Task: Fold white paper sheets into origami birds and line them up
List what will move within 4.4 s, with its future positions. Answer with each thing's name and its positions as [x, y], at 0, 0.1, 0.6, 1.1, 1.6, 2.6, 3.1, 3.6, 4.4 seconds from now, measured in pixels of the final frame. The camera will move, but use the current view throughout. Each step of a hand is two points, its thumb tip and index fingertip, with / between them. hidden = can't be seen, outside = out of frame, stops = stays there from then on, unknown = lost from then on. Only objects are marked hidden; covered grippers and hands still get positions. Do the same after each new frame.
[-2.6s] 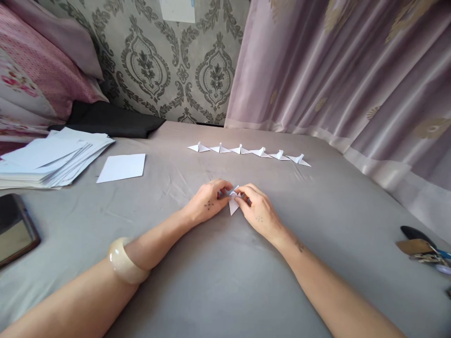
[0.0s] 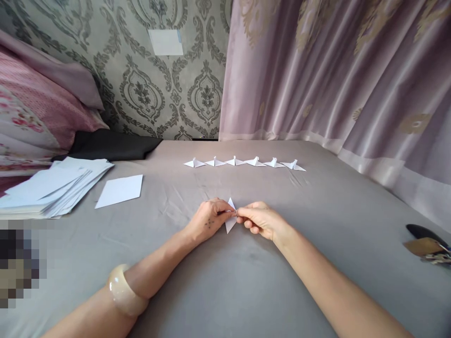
white origami bird: [231, 215] [232, 216] [233, 215] [226, 210] [227, 210] [229, 211] [170, 178] [172, 170] [174, 160]
left hand: [234, 212]/[237, 217] [234, 212]/[237, 218] [232, 210]/[232, 215] [224, 211]/[222, 208] [227, 208]/[228, 209] [226, 209]/[223, 212] [170, 179]/[168, 186] unknown
right hand: [236, 216]/[240, 216] [237, 217]/[240, 217] [240, 217]/[244, 219] [242, 216]/[244, 219] [236, 207]/[232, 211] [236, 200]/[237, 208] stops

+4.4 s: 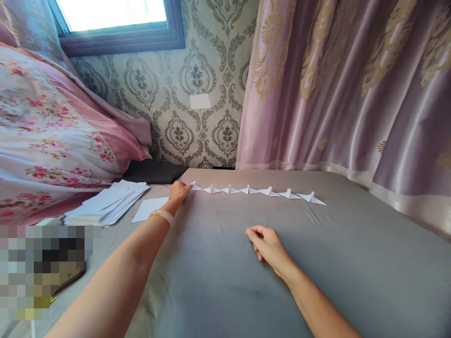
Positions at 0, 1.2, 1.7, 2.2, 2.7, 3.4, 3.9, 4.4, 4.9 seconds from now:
white paper sheet: [149, 208] [149, 208] [149, 208] [149, 208] [155, 206] [232, 234] [239, 225] [240, 233] [242, 243]
left hand: [191, 185]/[186, 187] [194, 186]/[191, 184] [193, 185]/[191, 187] [144, 198]/[145, 200] [167, 210]/[158, 209] [225, 219]/[229, 218] [232, 228]/[233, 221] [225, 238]/[231, 239] [228, 240]/[226, 254]
right hand: [246, 230]/[246, 237] [243, 230]/[244, 239] [244, 231]/[244, 240] [245, 235]/[244, 240] [243, 234]/[243, 239] [264, 217]/[248, 223] [254, 231]/[252, 228] [253, 249]/[244, 251] [257, 245]/[269, 265]

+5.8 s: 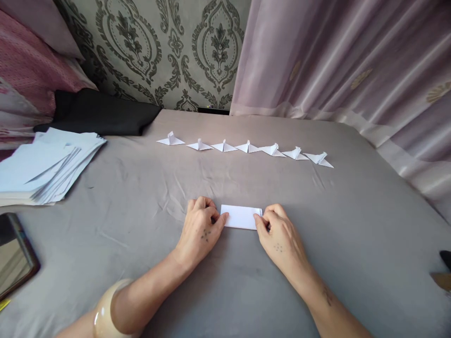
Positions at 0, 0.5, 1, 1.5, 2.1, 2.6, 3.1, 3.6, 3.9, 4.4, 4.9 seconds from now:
left hand: [224, 214]/[219, 227] [224, 213]/[218, 226] [225, 214]/[217, 226] [226, 215]/[230, 218] [219, 220]/[228, 214] [218, 221]/[227, 216] [217, 221]/[226, 216] [254, 215]/[251, 206] [257, 217]/[251, 214] [263, 214]/[259, 219] [260, 216]/[261, 220]
right hand: [257, 216]/[267, 229] [257, 215]/[265, 229] [258, 215]/[265, 226] [256, 231]/[248, 234] [219, 227]/[247, 211] [238, 232]/[247, 214] [269, 237]/[269, 227] [256, 232]/[263, 222] [260, 231]/[264, 220] [269, 217]/[264, 218] [269, 221]/[266, 224]

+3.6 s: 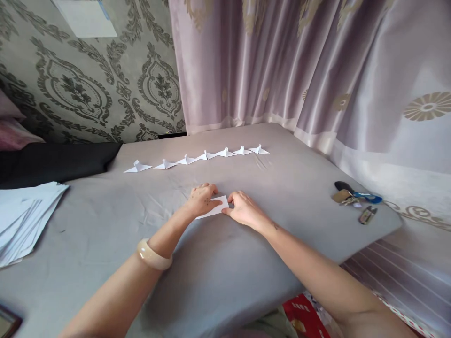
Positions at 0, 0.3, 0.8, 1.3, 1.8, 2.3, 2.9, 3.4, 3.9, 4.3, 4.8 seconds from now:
left hand: [220, 201]/[218, 195] [222, 200]/[219, 201] [224, 195]/[224, 201] [222, 197]/[225, 201] [222, 197]/[224, 202] [222, 198]/[222, 200] [220, 206]/[224, 206] [217, 208]/[223, 207] [215, 210]/[223, 208] [215, 211]/[222, 210] [213, 213]/[221, 211]
right hand: [223, 210]/[227, 203] [226, 209]/[228, 201] [229, 196]/[227, 198] [229, 199]/[228, 202] [228, 198]/[228, 202] [228, 198]/[227, 202] [228, 198]/[227, 203] [229, 200]/[228, 205] [231, 206]/[229, 209] [231, 209]/[231, 213] [232, 214]/[232, 217]

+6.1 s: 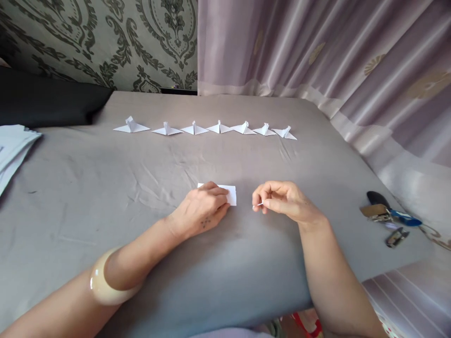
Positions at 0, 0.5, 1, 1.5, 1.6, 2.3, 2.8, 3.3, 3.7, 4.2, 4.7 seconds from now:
white paper sheet: [218, 194] [216, 194] [220, 196] [218, 198] [219, 199] [215, 197] [216, 195] [218, 183] [210, 188] [210, 193] [213, 194]
left hand: [227, 204]/[224, 210] [197, 165]/[197, 169] [216, 207]/[217, 202] [202, 199]/[212, 200] [198, 200]/[212, 197] [210, 205]/[213, 200] [209, 197]/[208, 181] [205, 187]/[205, 187] [197, 194]/[210, 192] [204, 203]/[208, 207] [207, 195]/[206, 208]
right hand: [261, 202]/[265, 205] outside [226, 191]/[222, 187] [228, 196]/[231, 201] [231, 200]/[229, 198] [223, 215]/[219, 205] [221, 183]/[225, 182] [226, 185]/[227, 178] [226, 193]/[216, 195] [225, 201]/[215, 207] [221, 191]/[226, 207]

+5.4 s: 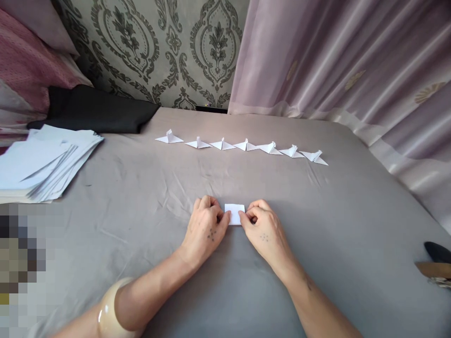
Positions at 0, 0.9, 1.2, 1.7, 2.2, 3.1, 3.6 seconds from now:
left hand: [227, 212]/[223, 224] [226, 212]/[222, 224] [226, 212]/[222, 223] [225, 211]/[226, 214] [223, 221]/[229, 213] [220, 223]/[232, 220] [227, 231]/[234, 232]
right hand: [242, 213]/[248, 226] [242, 212]/[249, 225] [242, 211]/[249, 225] [244, 212]/[242, 211] [234, 221]/[236, 223] [250, 226]/[237, 221] [246, 225]/[240, 222]

